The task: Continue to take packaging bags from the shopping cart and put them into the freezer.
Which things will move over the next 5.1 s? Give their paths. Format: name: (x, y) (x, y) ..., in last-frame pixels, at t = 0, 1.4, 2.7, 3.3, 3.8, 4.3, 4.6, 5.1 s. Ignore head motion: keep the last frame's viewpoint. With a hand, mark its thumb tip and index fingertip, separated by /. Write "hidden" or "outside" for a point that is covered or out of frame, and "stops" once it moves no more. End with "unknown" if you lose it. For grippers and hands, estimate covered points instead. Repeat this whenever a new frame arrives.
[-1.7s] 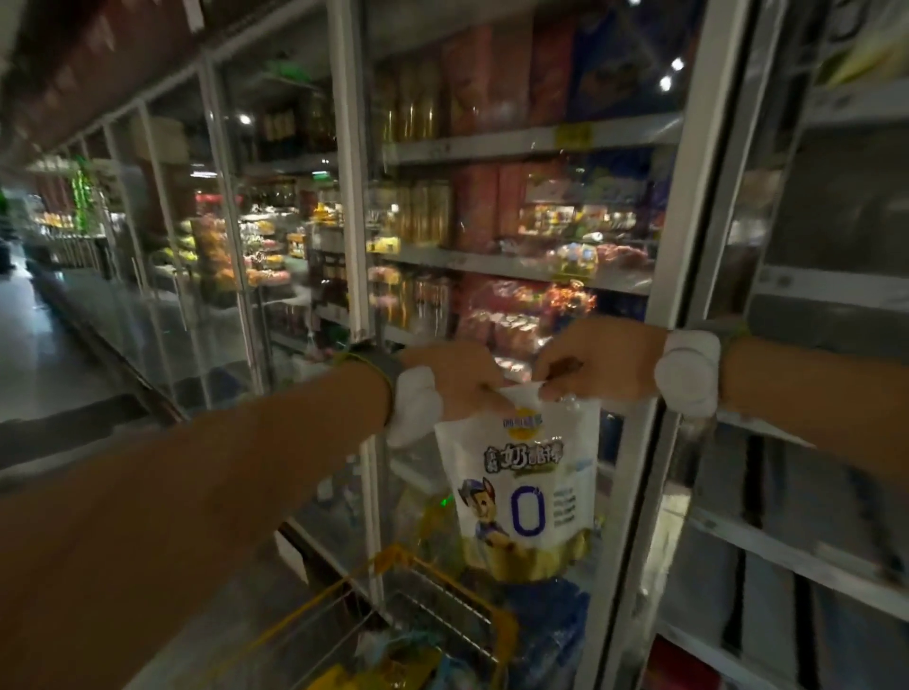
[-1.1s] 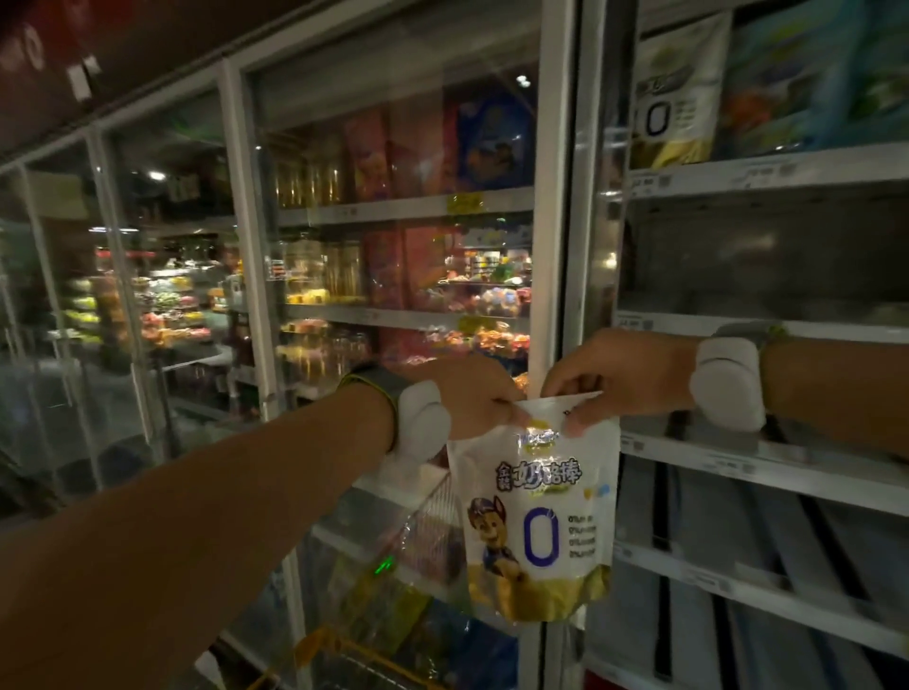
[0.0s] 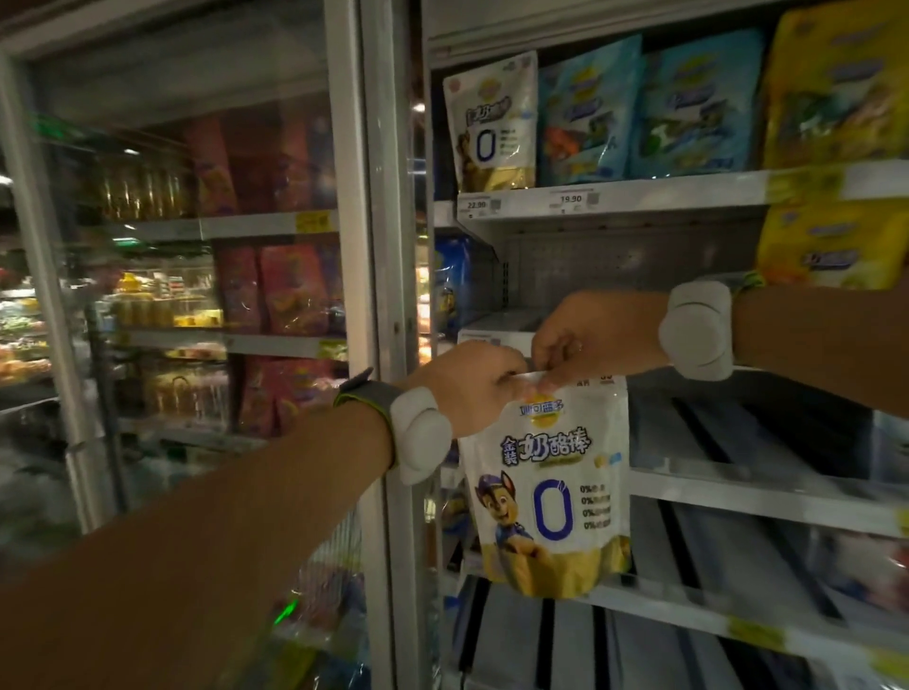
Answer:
white and gold cheese stick pouch: (547, 484) (559, 355) (493, 256) (493, 254) (497, 257) (496, 270) (501, 277) (506, 280)
left hand: (534, 379)/(529, 385) (531, 283)/(534, 287) (529, 274)/(443, 243) (525, 270)/(449, 244) (528, 271)/(456, 246) (531, 278)/(456, 262) (535, 286)/(461, 266) (533, 297)/(473, 260)
right hand: (537, 387)/(538, 386) (554, 286)/(553, 284) (490, 188)/(487, 181) (487, 193)/(484, 187) (488, 205)/(488, 203) (488, 217)/(479, 215) (497, 227)/(496, 221) (504, 219)/(503, 217)

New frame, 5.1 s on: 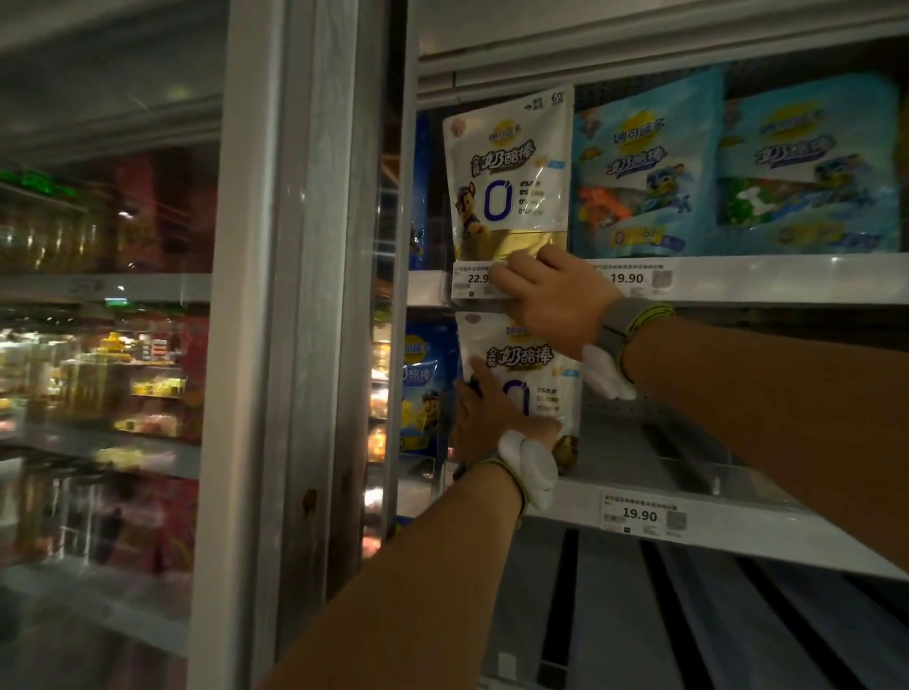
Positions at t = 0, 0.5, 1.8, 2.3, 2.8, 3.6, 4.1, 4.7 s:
left hand: (561, 417)/(471, 355) (551, 415)/(473, 357) (553, 509)/(546, 491) outside outside unknown
right hand: (523, 300)/(520, 298) (563, 330)/(525, 308) (629, 520)/(604, 482) outside outside unknown

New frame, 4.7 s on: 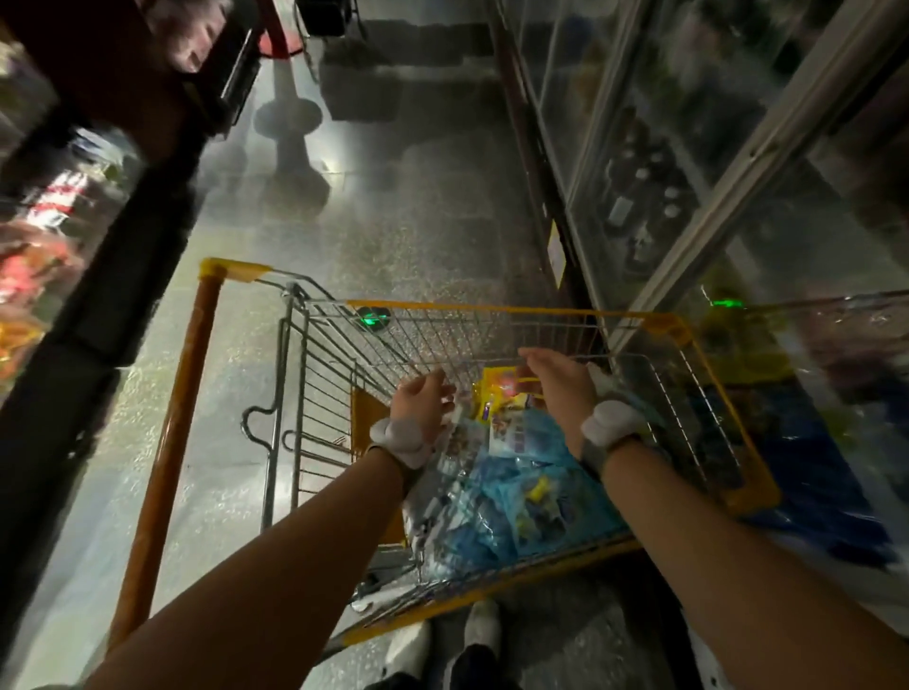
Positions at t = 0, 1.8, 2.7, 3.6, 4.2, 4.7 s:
light blue cheese stick pouch: (543, 508) (489, 497) (444, 447) (479, 438) (492, 433) (478, 436)
left hand: (438, 372)/(447, 381) (418, 467)/(422, 472) (423, 434)/(427, 440) (433, 447)/(430, 452) (439, 479)/(447, 474) (448, 481)/(464, 483)
right hand: (530, 359)/(516, 359) (510, 505)/(511, 506) (488, 439)/(493, 436) (520, 436)/(483, 415) (491, 411)/(478, 409) (480, 391)/(487, 390)

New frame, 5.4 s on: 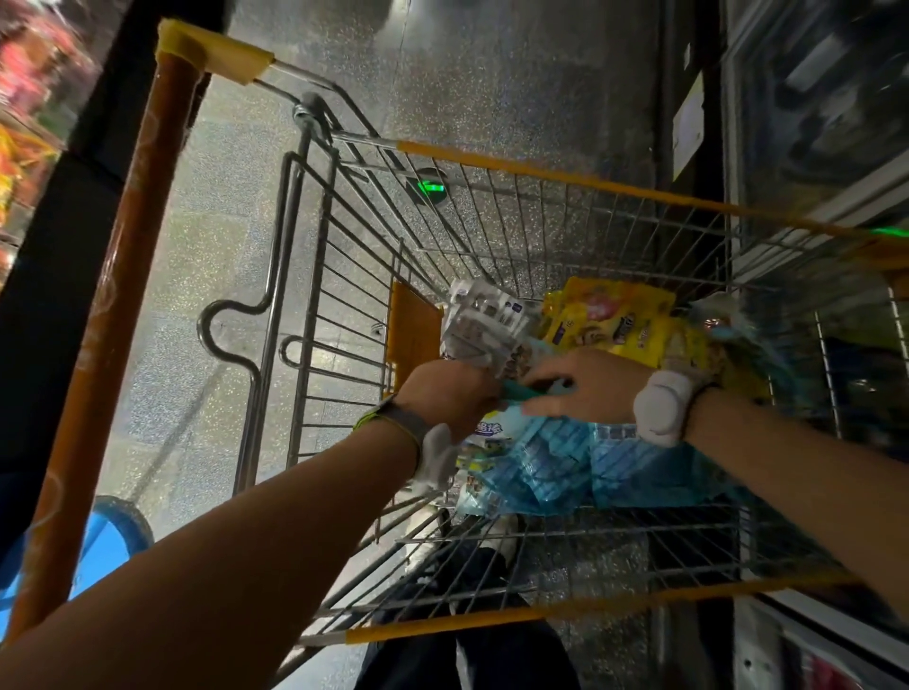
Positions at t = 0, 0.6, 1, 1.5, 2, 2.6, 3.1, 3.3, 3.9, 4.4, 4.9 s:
light blue cheese stick pouch: (508, 420) (518, 435) (532, 435) (557, 423) (609, 396) outside hidden hidden hidden hidden hidden
left hand: (507, 395)/(511, 388) (509, 412)/(514, 382) (521, 399)/(515, 390) (509, 391)/(511, 374) (583, 322)/(586, 326) outside unknown
right hand: (520, 405)/(514, 395) (531, 396)/(515, 398) (572, 388)/(534, 384) (596, 377)/(585, 367) (674, 348)/(667, 330) outside unknown

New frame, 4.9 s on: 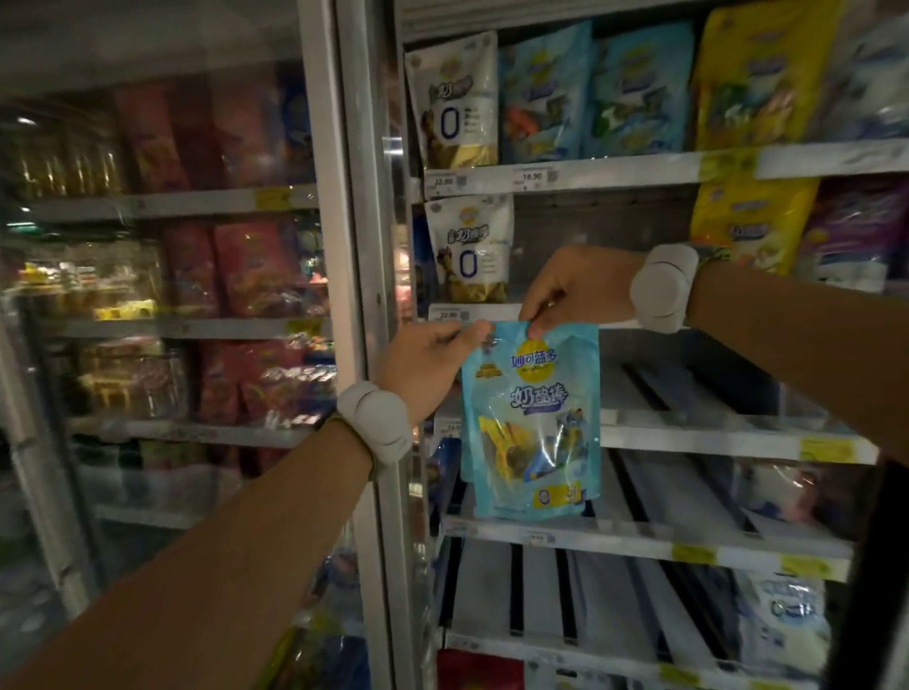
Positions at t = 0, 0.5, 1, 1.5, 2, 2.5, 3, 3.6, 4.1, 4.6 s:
light blue cheese stick pouch: (533, 418) (571, 380) (579, 331) (573, 285) (566, 246) (562, 226) (562, 220) (551, 227) (547, 241) (549, 250)
left hand: (484, 321)/(493, 336) (524, 270)/(529, 307) (527, 254)/(537, 285) (576, 253)/(530, 217) (595, 279)/(538, 202) (589, 266)/(541, 196) (588, 257)/(539, 193) (573, 264)/(522, 205) (574, 270)/(518, 219) (569, 266)/(526, 231)
right hand: (530, 334)/(516, 331) (566, 301)/(561, 299) (572, 259)/(570, 258) (569, 219)/(565, 211) (560, 186)/(557, 180) (559, 165)/(558, 160) (563, 162)/(558, 154) (550, 175)/(543, 169) (551, 189)/(545, 183) (561, 195)/(550, 194)

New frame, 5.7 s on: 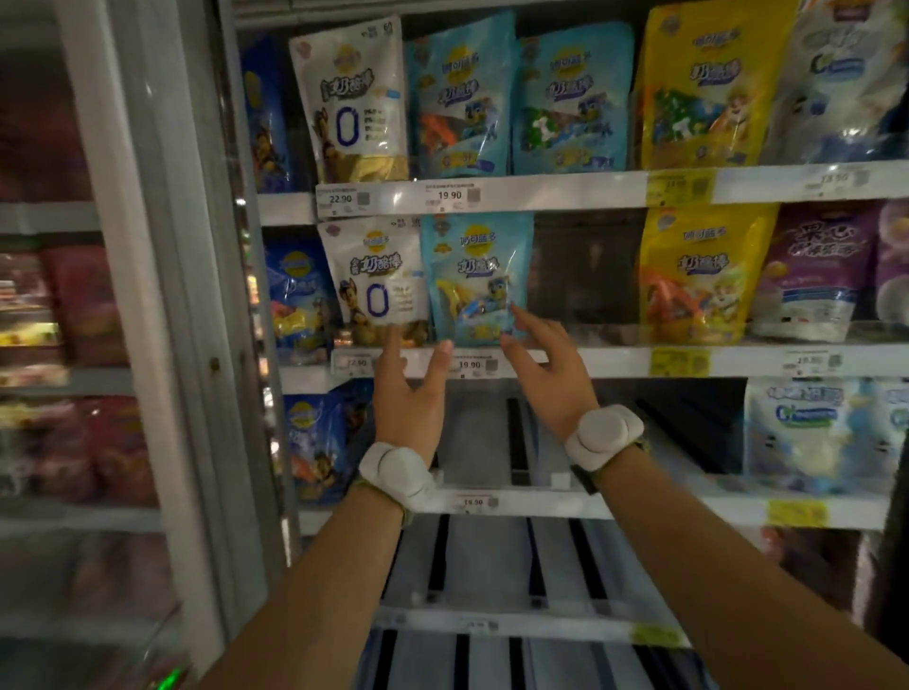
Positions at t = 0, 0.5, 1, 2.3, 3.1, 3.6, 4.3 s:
left hand: (445, 347)/(394, 324) (390, 565)/(357, 525) outside outside unknown
right hand: (504, 345)/(511, 314) (453, 566)/(450, 530) outside outside outside outside outside

